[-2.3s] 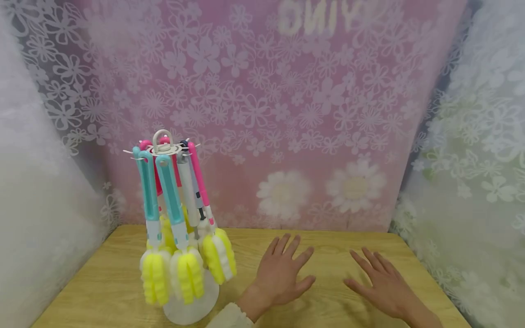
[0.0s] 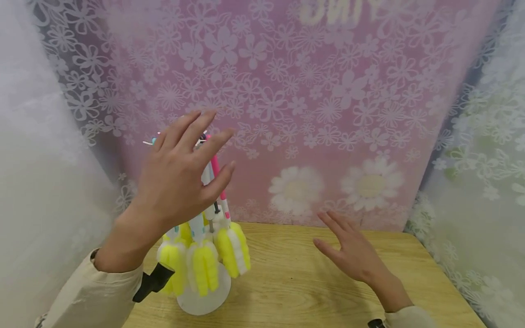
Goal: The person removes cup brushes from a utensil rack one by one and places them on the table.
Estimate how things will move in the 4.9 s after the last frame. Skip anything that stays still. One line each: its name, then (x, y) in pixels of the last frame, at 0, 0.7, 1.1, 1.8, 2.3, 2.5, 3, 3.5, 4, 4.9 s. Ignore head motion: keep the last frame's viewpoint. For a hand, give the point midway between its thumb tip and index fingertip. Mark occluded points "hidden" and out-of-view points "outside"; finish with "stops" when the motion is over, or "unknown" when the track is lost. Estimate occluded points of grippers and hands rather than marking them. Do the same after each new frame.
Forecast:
slim pink-handled yellow sponge brush: (225, 208) (225, 208) (225, 208) (225, 208) (225, 208) (225, 208) (221, 206) (225, 206) (247, 204) (274, 230)
left hand: (236, 150) (211, 153) (208, 149) (202, 149) (202, 148) (205, 147) stops
right hand: (322, 226) (315, 228) (311, 229) (272, 218) (234, 205) (230, 204) (225, 205) (229, 204) (251, 201) (278, 220)

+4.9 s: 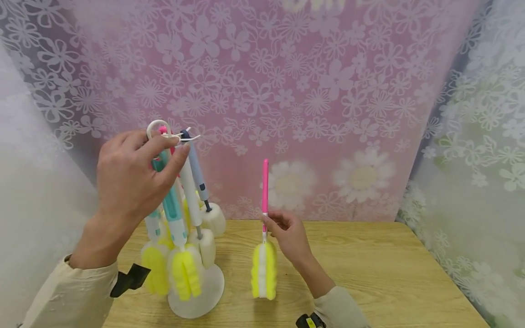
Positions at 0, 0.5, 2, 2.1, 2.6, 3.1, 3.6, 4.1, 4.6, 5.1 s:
slim pink-handled yellow sponge brush: (265, 228) (271, 249) (268, 274) (266, 276) (260, 281) (256, 283) (254, 282) stops
left hand: (189, 145) (191, 147) (179, 150) (178, 150) (174, 149) (172, 149) (168, 148) (164, 149) (166, 149) (159, 150)
right hand: (268, 218) (274, 234) (270, 262) (269, 264) (262, 273) (260, 275) (259, 275) (264, 258) (258, 224) (247, 210)

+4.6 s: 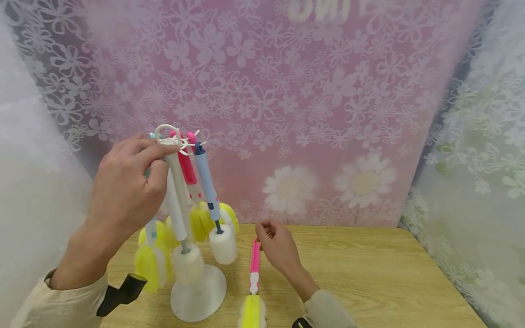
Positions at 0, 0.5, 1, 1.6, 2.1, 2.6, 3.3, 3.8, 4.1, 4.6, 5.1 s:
blue-handled white sponge brush: (211, 202) (211, 202) (211, 202) (202, 208) (205, 209) (240, 206) (285, 271) (280, 284) stops
right hand: (261, 227) (251, 214) (227, 202) (209, 197) (207, 200) (245, 190) (288, 243) (283, 266) stops

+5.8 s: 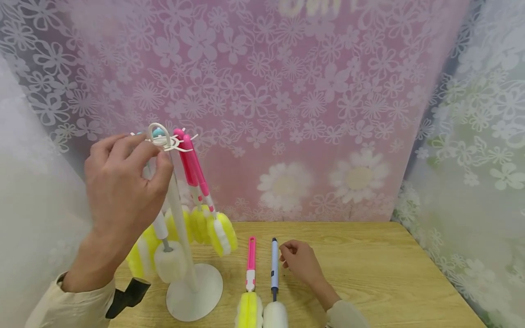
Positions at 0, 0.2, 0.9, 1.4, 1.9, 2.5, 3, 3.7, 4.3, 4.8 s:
pink-handled yellow sponge brush: (209, 201) (209, 201) (209, 201) (209, 201) (203, 207) (206, 206) (247, 205) (302, 253) (298, 278) (296, 281)
left hand: (168, 152) (165, 154) (166, 152) (168, 156) (179, 155) (177, 152) (175, 153) (178, 148) stops
right hand: (286, 248) (284, 242) (266, 229) (225, 211) (206, 195) (209, 197) (250, 192) (305, 229) (300, 264) (296, 268)

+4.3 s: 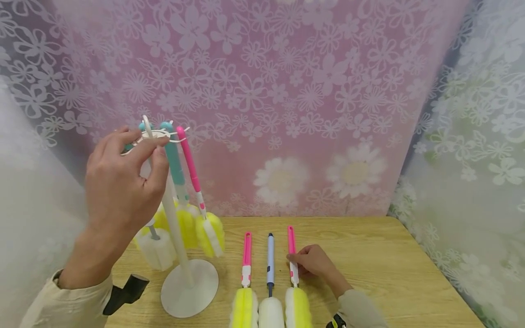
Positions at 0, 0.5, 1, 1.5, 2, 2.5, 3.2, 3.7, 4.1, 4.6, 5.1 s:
pink-handled yellow sponge brush: (200, 198) (200, 198) (200, 198) (200, 198) (200, 198) (200, 198) (193, 209) (191, 209) (197, 208) (252, 203) (314, 219)
left hand: (168, 144) (166, 143) (168, 144) (164, 146) (159, 146) (157, 149) (165, 148) stops
right hand: (296, 259) (292, 263) (293, 265) (300, 257) (293, 237) (256, 224) (194, 195) (194, 195) (201, 195) (257, 186) (319, 196)

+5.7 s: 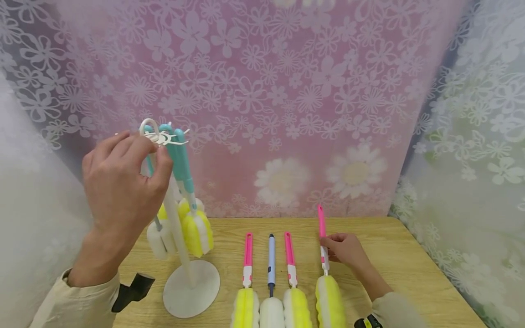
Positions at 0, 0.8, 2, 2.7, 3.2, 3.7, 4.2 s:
pink-handled yellow sponge brush: (325, 261) (313, 274) (306, 274) stops
left hand: (165, 150) (163, 152) (163, 145) (154, 146) (152, 147) (159, 151) (168, 148)
right hand: (326, 240) (316, 258) (321, 250) (306, 232) (279, 220) (223, 208) (186, 193)

